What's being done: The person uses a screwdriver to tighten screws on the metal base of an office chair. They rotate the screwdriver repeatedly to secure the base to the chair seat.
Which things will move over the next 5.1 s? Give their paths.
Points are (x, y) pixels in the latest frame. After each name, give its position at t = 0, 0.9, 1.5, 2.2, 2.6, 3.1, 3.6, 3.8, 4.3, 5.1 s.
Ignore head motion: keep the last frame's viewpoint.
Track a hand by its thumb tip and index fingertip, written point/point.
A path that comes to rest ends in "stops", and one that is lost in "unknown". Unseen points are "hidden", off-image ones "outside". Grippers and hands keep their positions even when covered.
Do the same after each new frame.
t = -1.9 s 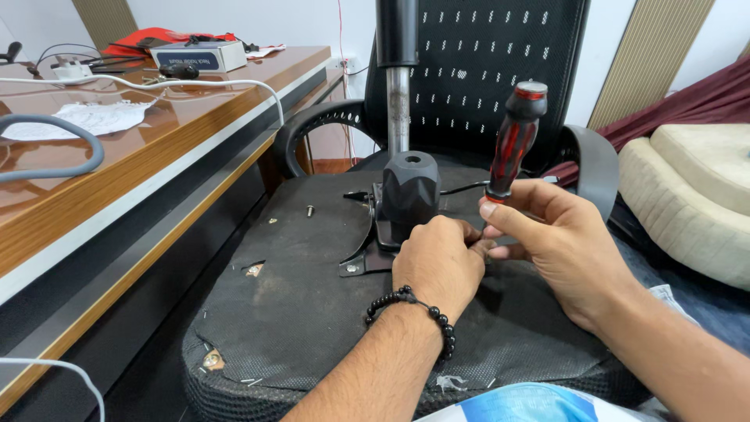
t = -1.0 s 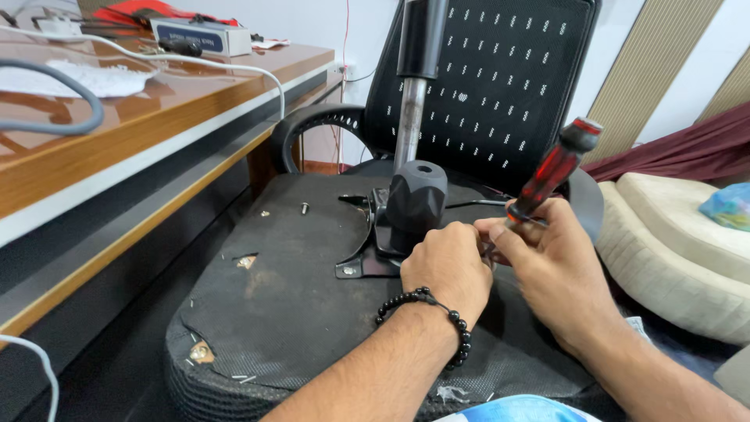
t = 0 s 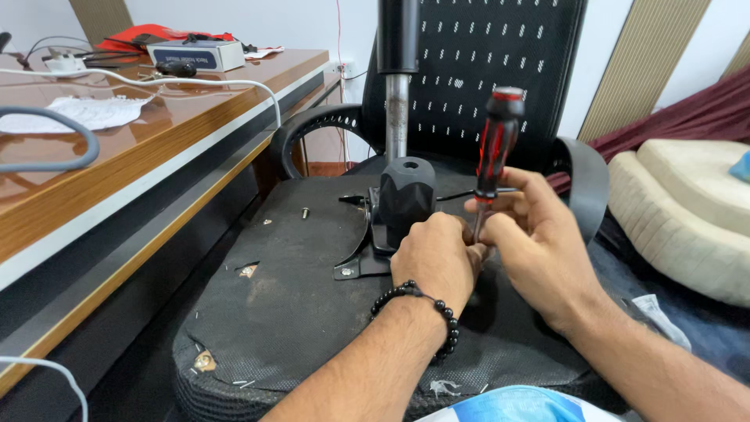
red and black screwdriver: (492, 164) (530, 186) (528, 167) (540, 175) (542, 176) (554, 188) (562, 202) (565, 224) (564, 240) (541, 170)
left hand: (483, 250)/(472, 247) (496, 248)/(479, 265) (475, 254)/(471, 254) (476, 251)/(473, 254) (476, 252)/(473, 257) (469, 255)/(470, 258) (464, 263)/(468, 263) (467, 264)/(468, 266) (467, 263)/(467, 263) (469, 253)/(473, 249)
right hand: (489, 219)/(485, 175) (491, 208)/(486, 201) (497, 190)/(494, 200) (502, 193)/(490, 207) (502, 196)/(492, 209) (507, 200)/(497, 215) (512, 203)/(504, 227) (504, 214)/(492, 239) (479, 227)/(477, 254) (471, 192)/(457, 240)

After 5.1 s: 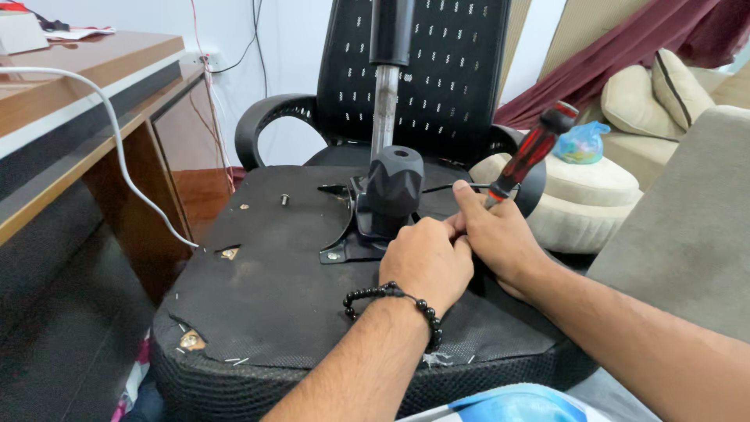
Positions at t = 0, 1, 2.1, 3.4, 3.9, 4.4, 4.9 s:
red and black screwdriver: (519, 168) (520, 189) (525, 203) (495, 161) (489, 157) (480, 156) (501, 154)
left hand: (465, 241)/(462, 237) (467, 247)/(468, 234) (469, 251)/(464, 252) (455, 235)/(446, 231) (459, 238)/(450, 230) (458, 238)/(449, 230) (445, 234)/(445, 234)
right hand: (459, 186)/(445, 230) (453, 195)/(446, 227) (449, 211)/(451, 237) (490, 126)/(492, 132) (527, 103)/(478, 122) (490, 131)/(459, 162) (488, 166)/(467, 176)

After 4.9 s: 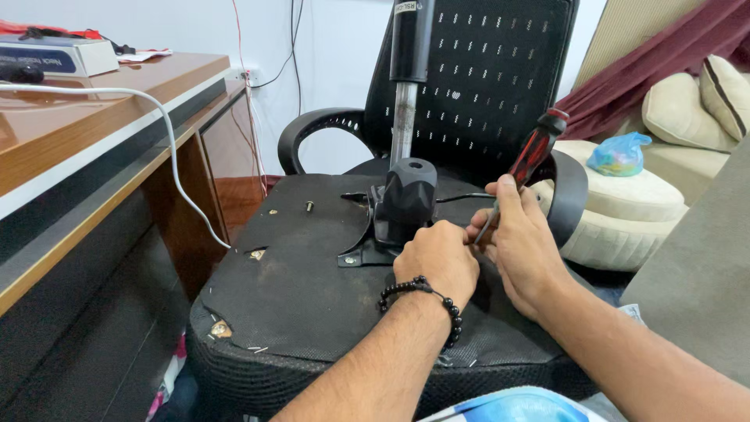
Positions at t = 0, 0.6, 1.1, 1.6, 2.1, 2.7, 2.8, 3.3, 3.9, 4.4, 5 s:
red and black screwdriver: (523, 171) (487, 174) (474, 171) (506, 173) (513, 170) (515, 172) (511, 170) (513, 175) (506, 170) (515, 175) (531, 179)
left hand: (464, 249)/(464, 250) (475, 244)/(454, 249) (470, 235)/(456, 251) (468, 248)/(467, 246) (470, 253)/(466, 248) (477, 251)/(474, 244) (470, 249)/(469, 245) (467, 254)/(459, 246) (481, 241)/(471, 246) (476, 245)/(464, 246) (479, 249)/(472, 254)
right hand: (509, 183)/(488, 193) (463, 206)/(453, 228) (460, 224)/(454, 229) (479, 223)/(474, 234) (484, 219)/(466, 227) (484, 223)/(466, 232) (482, 224)/(463, 231) (470, 222)/(463, 246) (476, 221)/(457, 221) (475, 220)/(472, 215) (506, 198)/(520, 197)

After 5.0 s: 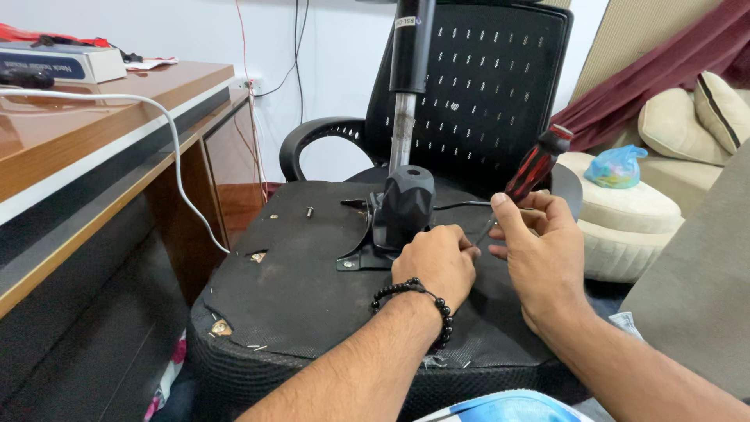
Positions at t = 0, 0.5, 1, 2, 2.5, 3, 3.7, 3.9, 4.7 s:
red and black screwdriver: (525, 183) (525, 181) (488, 173) (514, 177) (492, 175) (519, 179) (494, 177) (477, 183) (505, 182)
right hand: (500, 201)/(514, 200) (512, 200)/(501, 197) (494, 195)/(495, 193) (480, 191)/(488, 205) (484, 199)/(476, 198) (486, 200)/(481, 196) (470, 200)/(464, 204) (459, 205)/(455, 216) (493, 199)/(480, 197)

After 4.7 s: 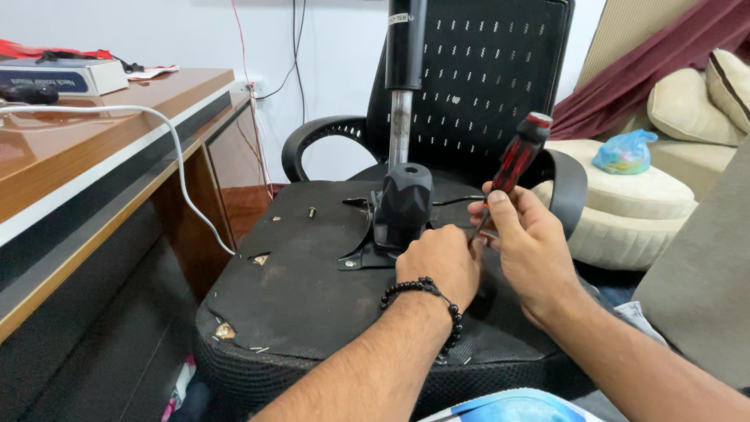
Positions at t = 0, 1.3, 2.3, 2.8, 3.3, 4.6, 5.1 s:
red and black screwdriver: (507, 175) (503, 179) (497, 163) (513, 172) (527, 176) (523, 171) (538, 179)
right hand: (495, 193)/(483, 191) (509, 193)/(487, 192) (472, 184)/(497, 187) (506, 188)/(483, 190) (498, 190)/(515, 206) (506, 192)/(496, 188) (510, 193)/(519, 197)

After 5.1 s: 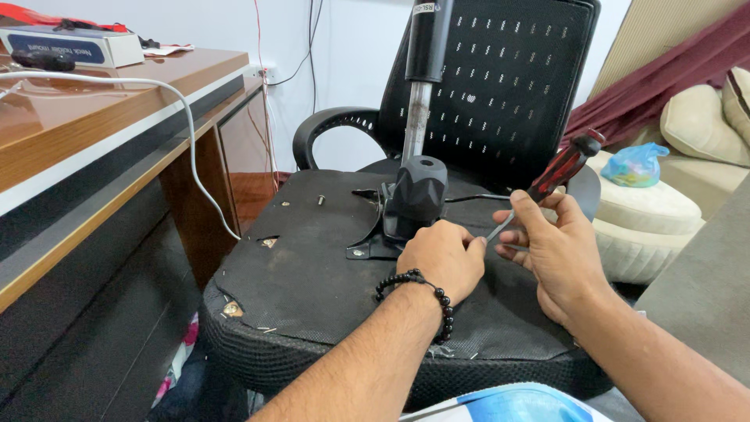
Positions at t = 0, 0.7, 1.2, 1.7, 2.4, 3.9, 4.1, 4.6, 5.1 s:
red and black screwdriver: (548, 183) (529, 179) (519, 175) (526, 179) (529, 170) (561, 206) (568, 227) (532, 241) (501, 245)
left hand: (483, 244)/(475, 248) (472, 248)/(472, 247) (472, 252)/(470, 247) (479, 250)/(475, 249) (476, 252)/(475, 248) (482, 254)/(477, 248) (484, 254)/(477, 251) (482, 245)/(468, 234) (464, 235)/(466, 241)
right hand: (520, 196)/(527, 200) (498, 213)/(500, 187) (493, 217)/(481, 212) (483, 216)/(494, 227) (497, 211)/(487, 213) (534, 196)/(523, 212) (534, 221)/(526, 230) (532, 246)/(523, 231) (504, 272)/(501, 241)

